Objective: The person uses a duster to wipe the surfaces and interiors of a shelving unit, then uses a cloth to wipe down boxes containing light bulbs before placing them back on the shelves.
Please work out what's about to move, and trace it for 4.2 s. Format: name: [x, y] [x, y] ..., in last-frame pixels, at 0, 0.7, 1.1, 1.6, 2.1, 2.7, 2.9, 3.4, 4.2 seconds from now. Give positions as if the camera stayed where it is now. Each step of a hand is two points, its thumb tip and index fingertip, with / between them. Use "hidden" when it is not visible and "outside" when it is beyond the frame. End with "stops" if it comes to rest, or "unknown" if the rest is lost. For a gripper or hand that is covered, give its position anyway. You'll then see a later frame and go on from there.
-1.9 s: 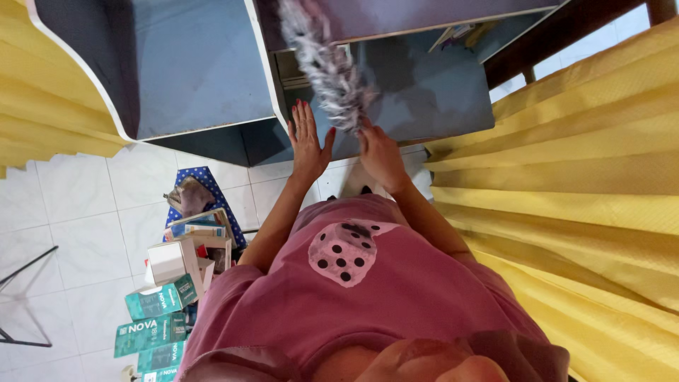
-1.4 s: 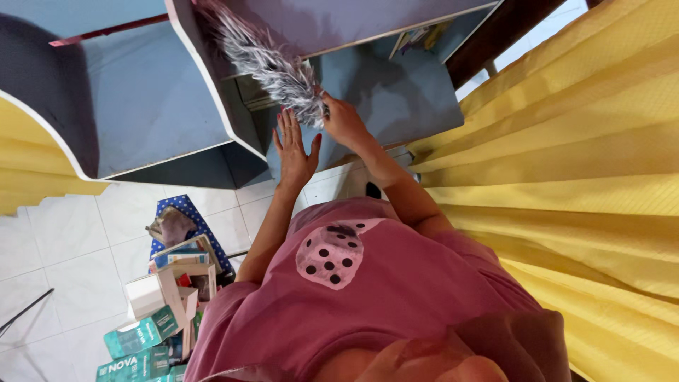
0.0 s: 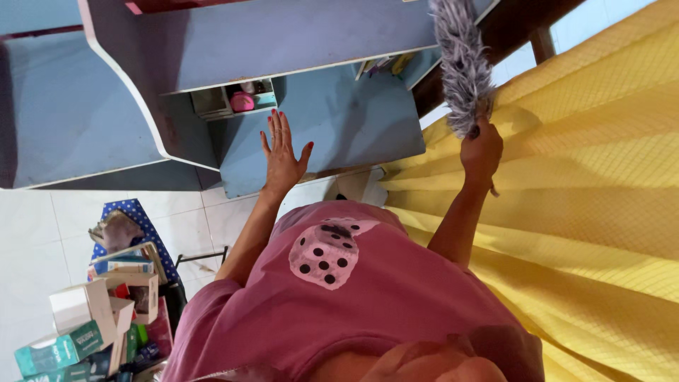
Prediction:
grey fluffy duster: [463, 66] [200, 130] [277, 166] [368, 143] [309, 161] [243, 192] [205, 201] [113, 258] [54, 277]
left hand: [310, 143]/[279, 112] [253, 163]/[210, 138] [256, 167]/[211, 145] [288, 158]/[251, 129] [289, 164]/[247, 140] [250, 211]/[205, 209] [228, 229]/[181, 229] [146, 294]/[93, 312] [102, 328]/[70, 370]
right hand: [472, 127]/[473, 118] [283, 167]/[262, 140] [325, 181]/[321, 169] [380, 182]/[381, 171] [348, 168]/[341, 159] [297, 175]/[284, 166] [264, 191]/[259, 177] [180, 238]/[178, 229] [114, 258]/[101, 249]

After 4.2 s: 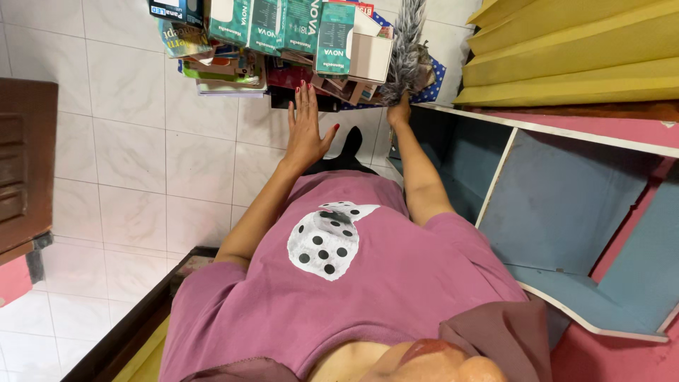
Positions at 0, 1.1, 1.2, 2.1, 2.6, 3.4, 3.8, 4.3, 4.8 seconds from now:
grey fluffy duster: [404, 53] [408, 40] stops
beige cloth mitt: [423, 70] [423, 70] [424, 61] [450, 78] [383, 82] [367, 109] [379, 120] [372, 84] [386, 59]
teal NOVA light bulb box: [335, 39] [335, 39] [335, 39] [335, 39] [335, 36] [364, 48] [361, 55] [373, 44] [355, 90]
left hand: [338, 127]/[308, 86] [351, 113]/[327, 71] [352, 111]/[328, 69] [350, 109]/[323, 69] [331, 83]/[302, 58] [351, 87]/[343, 75] [346, 92]/[332, 77] [344, 107]/[337, 62] [335, 131]/[343, 91]
right hand: [390, 93]/[405, 79] [437, 41]/[431, 44] [434, 43]/[429, 43] [487, 61]/[478, 44] [384, 61]/[381, 51] [365, 91]/[380, 70] [382, 95]/[385, 82] [325, 123]/[335, 88] [360, 112]/[391, 76]

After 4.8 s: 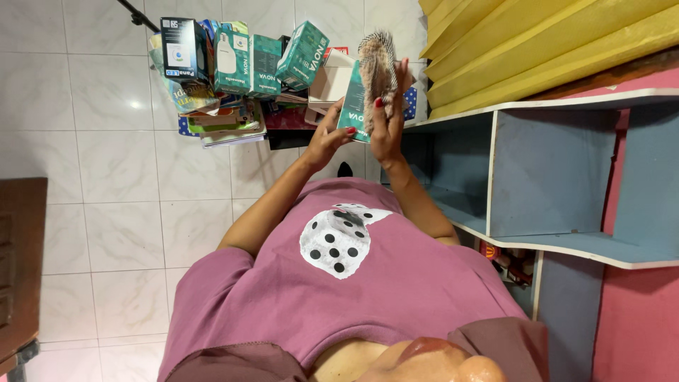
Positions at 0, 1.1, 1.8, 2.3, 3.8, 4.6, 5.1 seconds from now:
beige cloth mitt: [377, 74] [416, 155] [487, 280] [474, 308] [552, 238] [533, 256] [552, 250]
teal NOVA light bulb box: [356, 103] [383, 163] [443, 257] [458, 263] [595, 218] [581, 216] [610, 227]
left hand: [351, 132]/[350, 101] [387, 187]/[390, 138] [440, 254]/[453, 252] [450, 258]/[464, 256] [529, 231]/[580, 201] [537, 224]/[585, 212] [579, 237]/[633, 200]
right hand: [378, 100]/[398, 67] [402, 184]/[415, 162] [463, 289]/[474, 275] [468, 318]/[481, 299] [539, 245]/[554, 243] [527, 258]/[537, 256] [543, 249]/[550, 245]

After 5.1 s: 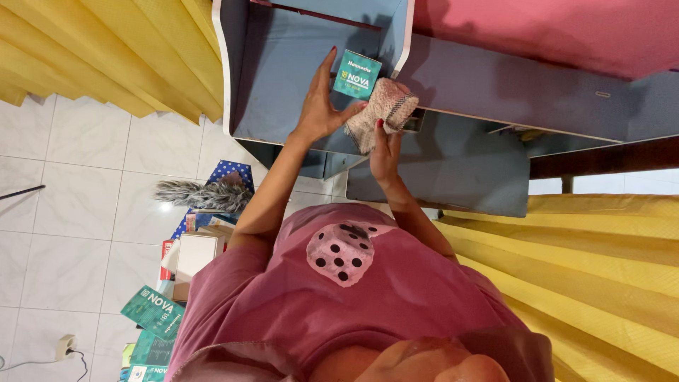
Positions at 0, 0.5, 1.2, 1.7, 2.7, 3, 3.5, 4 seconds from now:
beige cloth mitt: [382, 111] [409, 141] [397, 152] [380, 146] [309, 236] [246, 274] [207, 323] [198, 310]
teal NOVA light bulb box: [356, 75] [376, 48] [367, 50] stops
teal NOVA light bulb box: [153, 311] [153, 311] [153, 311] [153, 311] [153, 311] [153, 311] [152, 304] [149, 297]
left hand: [365, 102]/[330, 46] [367, 76]/[349, 43] [359, 87]/[329, 51] [370, 156]/[366, 153] [298, 248]/[269, 247] [254, 289]/[219, 292] [163, 320]/[121, 345] [159, 319]/[101, 349]
right hand: [379, 123]/[377, 112] [408, 152]/[411, 139] [399, 165]/[409, 147] [409, 128]/[392, 116] [317, 251]/[304, 230] [253, 260]/[254, 253] [177, 329]/[170, 328] [176, 322]/[166, 317]

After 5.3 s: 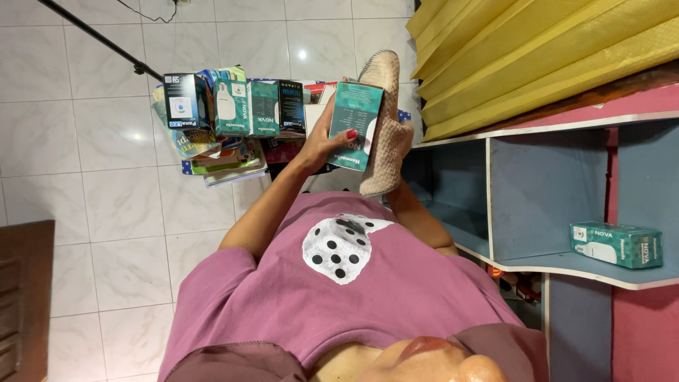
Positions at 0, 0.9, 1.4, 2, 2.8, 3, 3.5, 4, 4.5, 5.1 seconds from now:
beige cloth mitt: [386, 127] [377, 139] [373, 167] [377, 186] [442, 228] [482, 258] [499, 258] [489, 245] stops
teal NOVA light bulb box: [354, 125] [340, 129] [329, 118] [345, 128] [426, 187] [471, 200] [558, 219] [605, 211] [620, 216] [616, 213]
left hand: [352, 136]/[339, 82] [334, 126]/[339, 109] [339, 147]/[325, 104] [365, 161]/[323, 103] [416, 218]/[438, 169] [454, 221]/[479, 172] [536, 235]/[569, 198] [567, 212]/[601, 187] [580, 217]/[624, 194] [563, 215]/[600, 178]
right hand: [394, 122]/[369, 111] [383, 127]/[372, 106] [349, 144]/[354, 116] [345, 162]/[349, 145] [448, 218]/[449, 199] [491, 256]/[491, 234] [514, 262]/[513, 241] [502, 246]/[504, 227] [502, 250]/[502, 231] [510, 257]/[508, 231]

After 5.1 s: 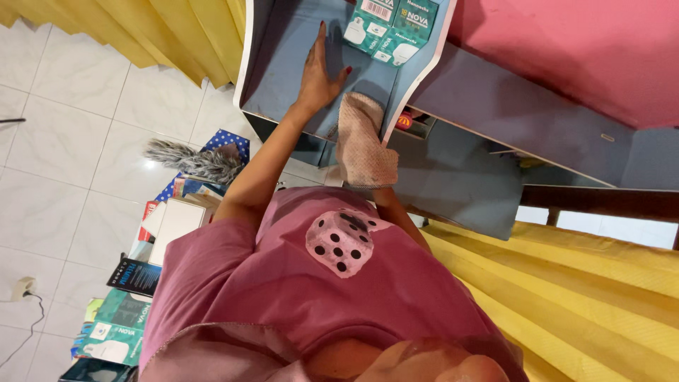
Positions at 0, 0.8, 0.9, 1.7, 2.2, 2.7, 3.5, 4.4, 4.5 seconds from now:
beige cloth mitt: [364, 141] [349, 158] [336, 161] [211, 240] [197, 259] [174, 275] [195, 250] [265, 157] [268, 180]
teal NOVA light bulb box: [125, 310] [125, 310] [125, 310] [125, 310] [114, 317] [118, 290] [185, 215] [180, 200] [183, 191]
left hand: [349, 71]/[319, 24] [280, 166]/[244, 145] [258, 179]/[218, 163] [169, 316]/[91, 319] [156, 325]/[71, 332] [167, 302]/[62, 308] [180, 263]/[189, 214] [170, 246]/[164, 213] [167, 234]/[177, 200]
right hand: [380, 128]/[356, 116] [340, 155]/[311, 147] [322, 164]/[294, 157] [209, 253]/[192, 232] [192, 274]/[177, 243] [188, 304]/[154, 259] [194, 279]/[159, 229] [250, 175]/[254, 143] [253, 177]/[258, 147]

